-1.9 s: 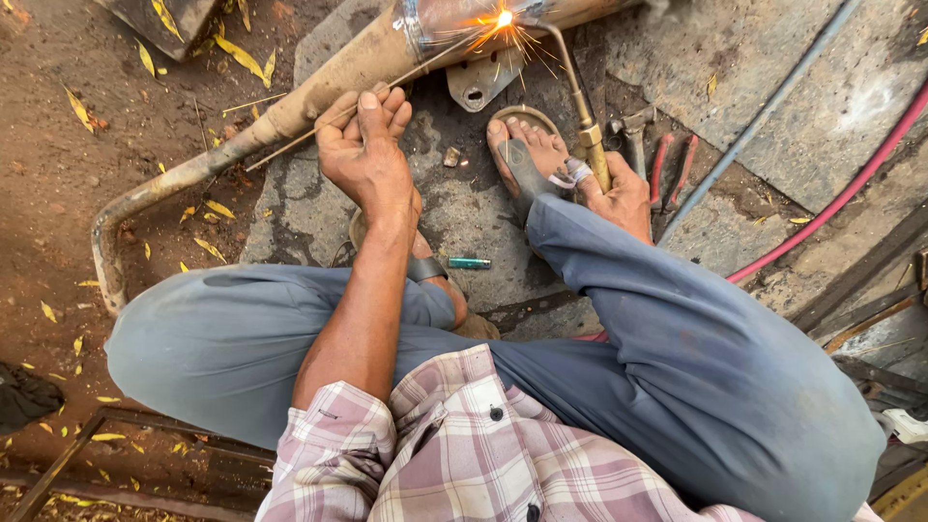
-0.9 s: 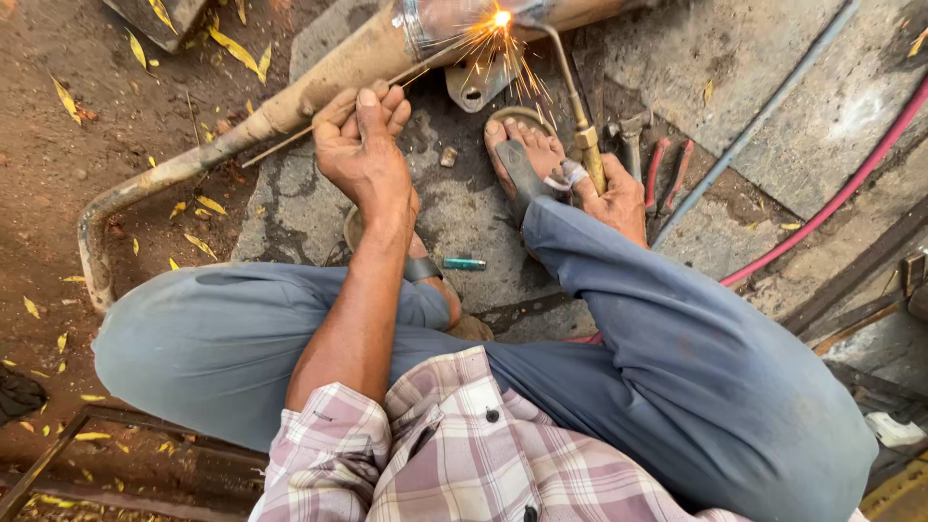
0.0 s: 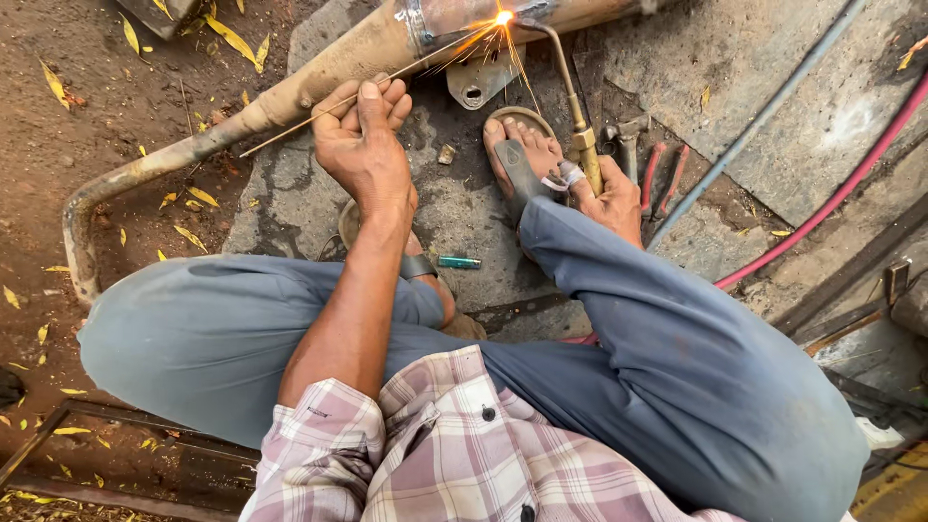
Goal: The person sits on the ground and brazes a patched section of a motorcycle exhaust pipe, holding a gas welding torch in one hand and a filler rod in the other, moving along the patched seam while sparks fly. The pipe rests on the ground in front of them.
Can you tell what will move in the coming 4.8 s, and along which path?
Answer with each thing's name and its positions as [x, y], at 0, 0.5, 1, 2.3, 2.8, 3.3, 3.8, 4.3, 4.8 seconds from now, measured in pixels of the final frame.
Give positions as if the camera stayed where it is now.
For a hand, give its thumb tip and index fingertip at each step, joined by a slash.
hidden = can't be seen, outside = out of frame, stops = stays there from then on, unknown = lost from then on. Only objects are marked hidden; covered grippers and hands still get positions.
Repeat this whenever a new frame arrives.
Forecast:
brass gas welding torch: [584, 139] [564, 142] [569, 122] [547, 106] [531, 117] [523, 118] [515, 119] stops
thin metal filler rod: [362, 93] [335, 97] [325, 70] [278, 50] [264, 65] [255, 67] [248, 67] [245, 75] [241, 68]
left hand: [366, 88]/[358, 81] [340, 95]/[332, 90] [330, 65]/[322, 62] [280, 40]/[271, 37] [268, 56]/[260, 52] [262, 59]/[254, 55] [249, 60]/[245, 56] stops
right hand: [576, 178]/[584, 173] [551, 179]/[561, 176] [556, 164]/[565, 163] [531, 148]/[542, 146] [519, 158]/[530, 158] [511, 159]/[523, 158] [499, 158]/[514, 162] stops

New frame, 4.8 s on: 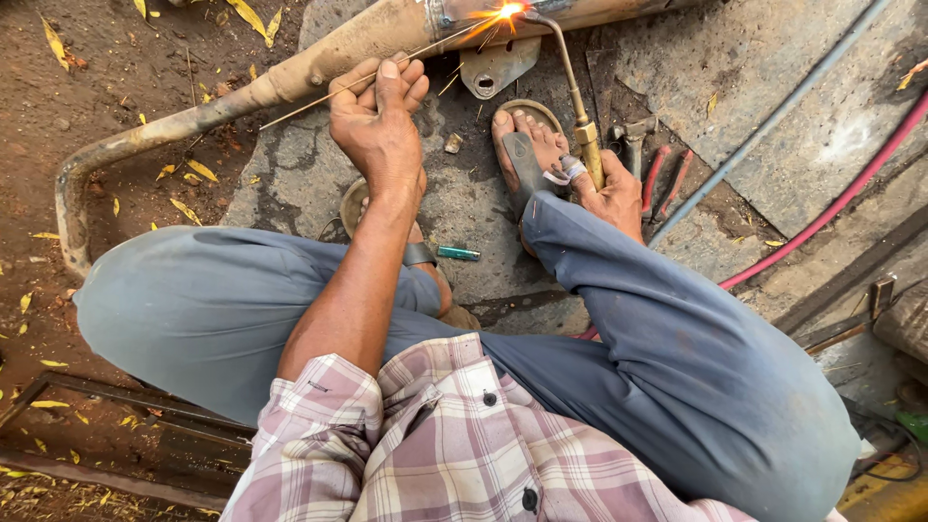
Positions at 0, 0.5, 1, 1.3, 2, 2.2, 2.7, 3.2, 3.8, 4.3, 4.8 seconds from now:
thin metal filler rod: [377, 73] [375, 73] [375, 78] [371, 76] [368, 71] [368, 71] [371, 68] [369, 68] [368, 67] [365, 64] [359, 61]
left hand: [385, 67]/[376, 62] [382, 67]/[374, 63] [384, 71]/[375, 66] [379, 69]/[371, 65] [377, 62]/[368, 58] [378, 63]/[369, 60] [380, 59]/[371, 57] [377, 58]/[369, 56] [378, 58]/[369, 56] [375, 53]/[366, 51] [370, 49]/[361, 47]
right hand: [573, 168]/[582, 171] [572, 169]/[579, 168] [570, 172]/[577, 171] [563, 167]/[573, 168] [562, 164]/[572, 165] [563, 165]/[572, 166] [564, 163]/[574, 164] [561, 161]/[571, 160] [561, 159]/[571, 160] [558, 157]/[569, 156] [557, 157]/[567, 153]

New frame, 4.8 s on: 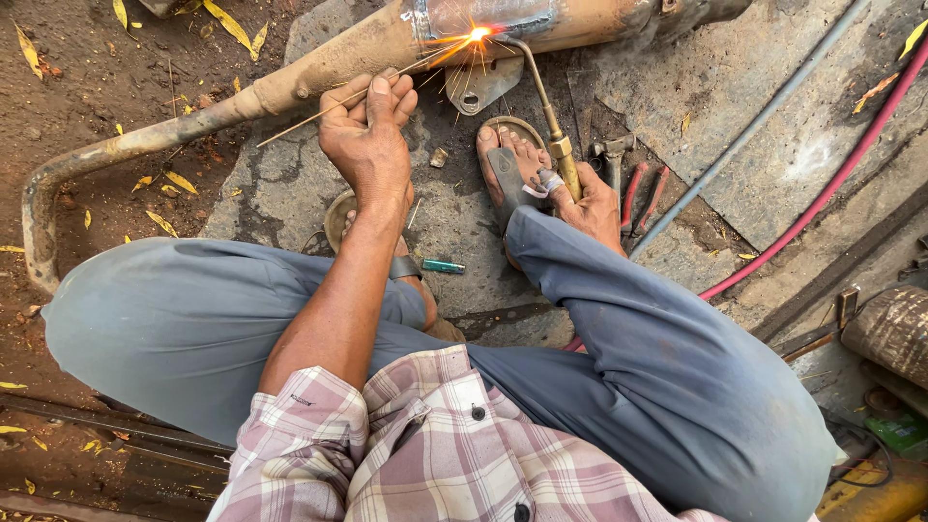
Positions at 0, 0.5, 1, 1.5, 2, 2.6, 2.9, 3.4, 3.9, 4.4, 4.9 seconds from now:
brass gas welding torch: [561, 148] [552, 141] [541, 140] [532, 140] [530, 141] [523, 143] [519, 142] [515, 145] [511, 145] [506, 148] [503, 149]
thin metal filler rod: [365, 91] [349, 84] [328, 81] [318, 79] [315, 82] [306, 88] [306, 87] [298, 90] [294, 92] stops
left hand: [376, 81]/[367, 79] [363, 70]/[354, 68] [343, 66]/[335, 65] [331, 66]/[325, 64] [329, 67]/[323, 66] [324, 72]/[318, 70] [324, 73]/[317, 72] [318, 74]/[311, 72] [313, 76]/[307, 74] stops
right hand: [547, 181]/[556, 177] [542, 175]/[550, 171] [529, 176]/[539, 174] [521, 175]/[530, 169] [520, 178]/[527, 172] [508, 178]/[515, 171] [506, 177]/[515, 177] [501, 179]/[510, 172] [501, 182]/[509, 176] [496, 184]/[504, 173] [490, 183]/[499, 176]

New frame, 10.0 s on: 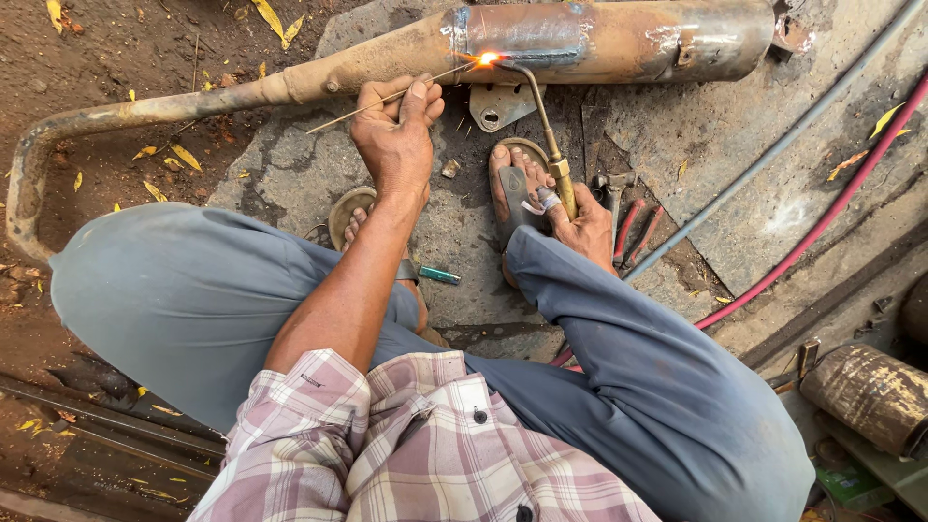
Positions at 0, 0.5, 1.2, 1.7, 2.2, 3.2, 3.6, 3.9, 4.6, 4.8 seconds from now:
brass gas welding torch: [558, 170] [557, 170] [555, 170] [552, 171] [551, 174] [547, 175] stops
thin metal filler rod: [394, 97] [389, 97] [386, 99] [384, 102] [384, 107] [378, 107] stops
left hand: [417, 84]/[411, 80] [415, 82]/[408, 80] [412, 82]/[406, 79] [410, 86]/[404, 82] [410, 91]/[403, 89] [405, 95]/[397, 92] stops

